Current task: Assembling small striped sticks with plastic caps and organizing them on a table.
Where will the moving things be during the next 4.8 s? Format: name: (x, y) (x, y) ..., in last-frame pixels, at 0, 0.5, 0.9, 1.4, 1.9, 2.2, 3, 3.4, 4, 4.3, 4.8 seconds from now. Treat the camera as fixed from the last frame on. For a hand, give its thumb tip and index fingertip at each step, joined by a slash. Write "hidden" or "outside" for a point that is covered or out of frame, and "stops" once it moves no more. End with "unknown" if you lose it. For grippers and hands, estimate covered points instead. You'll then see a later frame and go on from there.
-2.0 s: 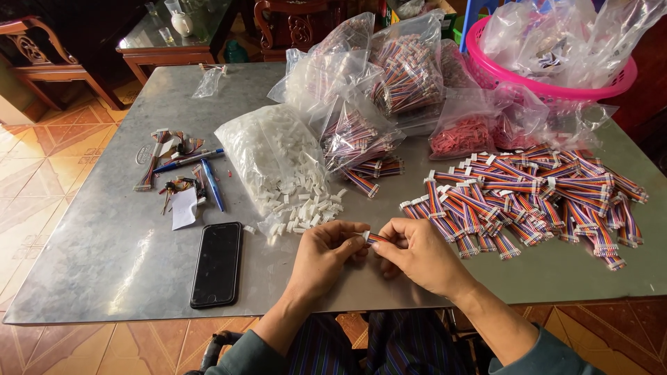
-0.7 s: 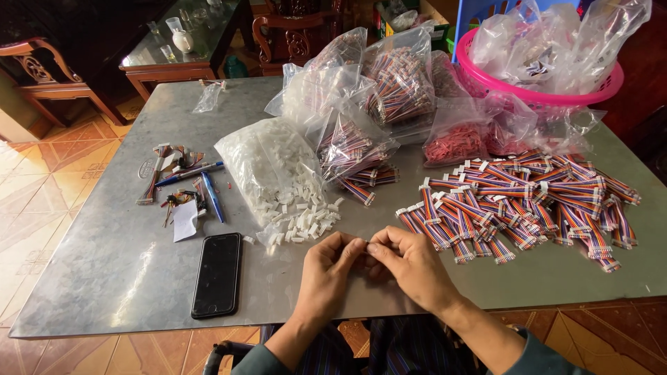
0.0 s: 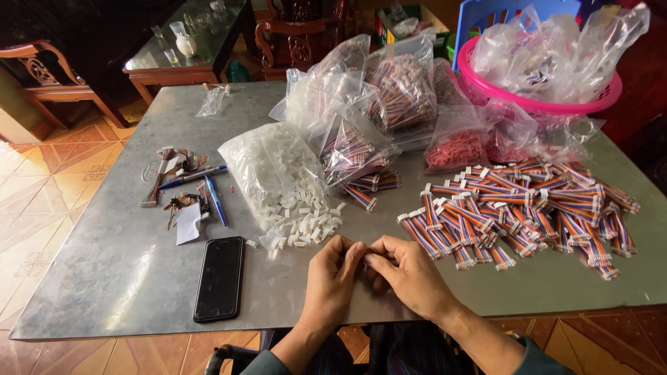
striped ribbon cable: (369, 257) (388, 238) (402, 224) stops
striped ribbon cable: (360, 197) (358, 192) (359, 222) (378, 248) (385, 269) (376, 288) (386, 284) (379, 270) (383, 248) (382, 246) (378, 246)
left hand: (361, 245)/(358, 264) (362, 246)/(362, 244) (368, 248)/(371, 250) (375, 271)/(379, 280) (375, 278)/(377, 278) (371, 260)/(365, 264) (372, 257)/(365, 263) (371, 256)/(361, 253) (336, 234)/(333, 234) (365, 250)/(363, 237) (359, 240)/(366, 231)
right hand: (364, 255)/(364, 268) (366, 202)/(374, 197) (372, 245)/(376, 237) (369, 265)/(366, 267) (373, 260)/(380, 269) (362, 269)/(364, 279) (370, 266)/(381, 282) (372, 256)/(370, 267) (379, 244)/(381, 258) (380, 243)/(377, 253) (378, 247)/(374, 252)

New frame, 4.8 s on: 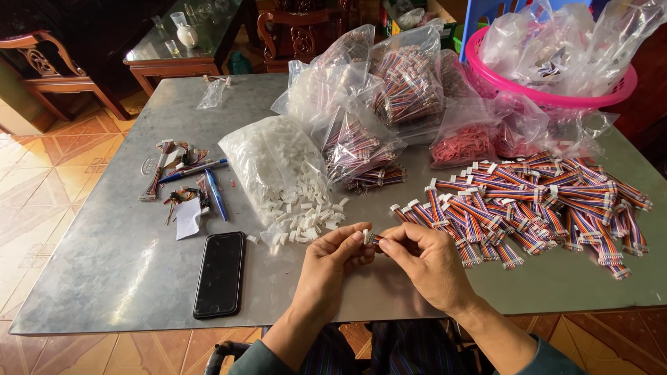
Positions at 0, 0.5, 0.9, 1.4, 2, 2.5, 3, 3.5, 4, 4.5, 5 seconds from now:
striped ribbon cable: (381, 242) (381, 245) (381, 247) (392, 252) (388, 254) (385, 254) (387, 252) (384, 253) (383, 248) (380, 253) (379, 252)
white plastic connector cap: (367, 237) (367, 238) (369, 240) (376, 246) (375, 249) (373, 250) (372, 249) stops
left hand: (361, 236)/(369, 226) (363, 236)/(372, 228) (365, 237)/(372, 231) (371, 243)/(377, 236) (370, 250)/(376, 241) (368, 252)/(376, 243) (367, 249)/(375, 241) (367, 249)/(373, 241) (363, 234)/(372, 235) (369, 239)/(371, 250) (363, 235)/(360, 255)
right hand: (381, 243)/(377, 248) (379, 244)/(377, 250) (381, 244)/(382, 253) (385, 246)/(388, 263) (382, 249)/(386, 261) (381, 250)/(385, 264) (380, 254)/(385, 265) (376, 252)/(378, 261) (376, 246)/(377, 256) (378, 246)/(377, 258) (371, 246)/(369, 256)

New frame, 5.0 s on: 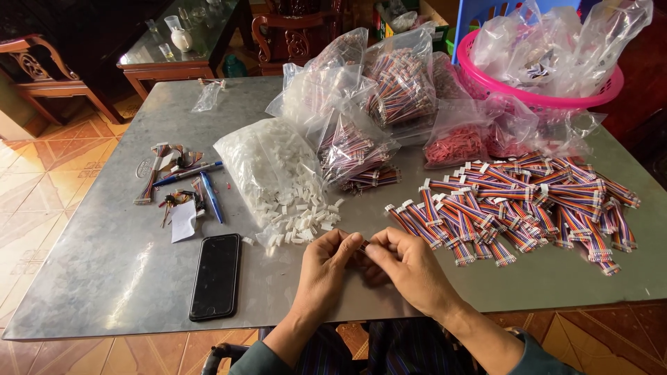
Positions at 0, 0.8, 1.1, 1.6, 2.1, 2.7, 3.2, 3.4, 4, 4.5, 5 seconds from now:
striped ribbon cable: (372, 249) (424, 228) (417, 227) stops
striped ribbon cable: hidden hidden hidden hidden (357, 202) (365, 216) (362, 243) (366, 243) (373, 255) (378, 266) (375, 288)
white plastic connector cap: (364, 245) (411, 215) hidden hidden hidden hidden (420, 205) stops
left hand: (359, 236)/(355, 256) (364, 244)/(368, 249) (368, 244)/(371, 250) (369, 246)/(370, 244) (367, 249)/(371, 247) (368, 237)/(372, 239) (364, 261)/(362, 268) (366, 270)/(366, 273) (373, 279)/(371, 283) (375, 282)/(376, 287) (369, 261)/(362, 266)
right hand: (366, 247)/(365, 257) (419, 216)/(422, 221) (403, 190)/(414, 186) (378, 215)/(373, 190) (383, 206)/(387, 201) (380, 229)/(378, 231) (359, 263)/(354, 263) (361, 266)/(356, 264) (365, 265)/(366, 268) (371, 258)/(373, 262) (361, 271)/(362, 279)

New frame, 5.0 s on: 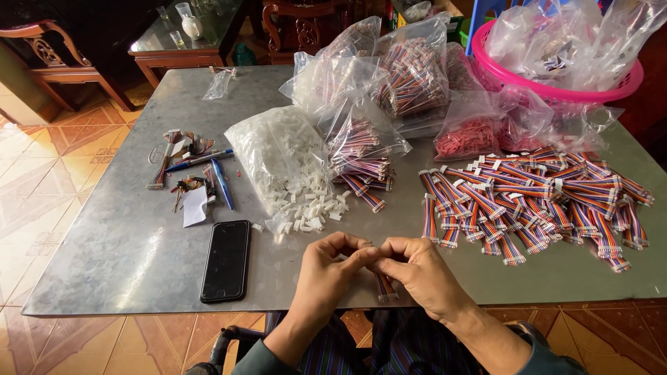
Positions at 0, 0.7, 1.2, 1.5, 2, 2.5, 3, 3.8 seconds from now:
striped ribbon cable: (382, 277) (383, 272) (382, 272) (387, 274) (376, 256) (389, 235) stops
left hand: (377, 250)/(370, 254) (376, 243)/(370, 248) (374, 244)/(368, 248) (374, 246)/(376, 248) (366, 243)/(363, 251) (335, 237)/(338, 227) (356, 234)/(356, 236) (360, 229)/(360, 227)
right hand: (369, 259)/(369, 267) (370, 254)/(377, 269) (372, 255)/(384, 269) (375, 257)/(392, 270) (370, 249)/(363, 254) (386, 234)/(386, 245) (382, 230)/(380, 242) (382, 232)/(379, 237)

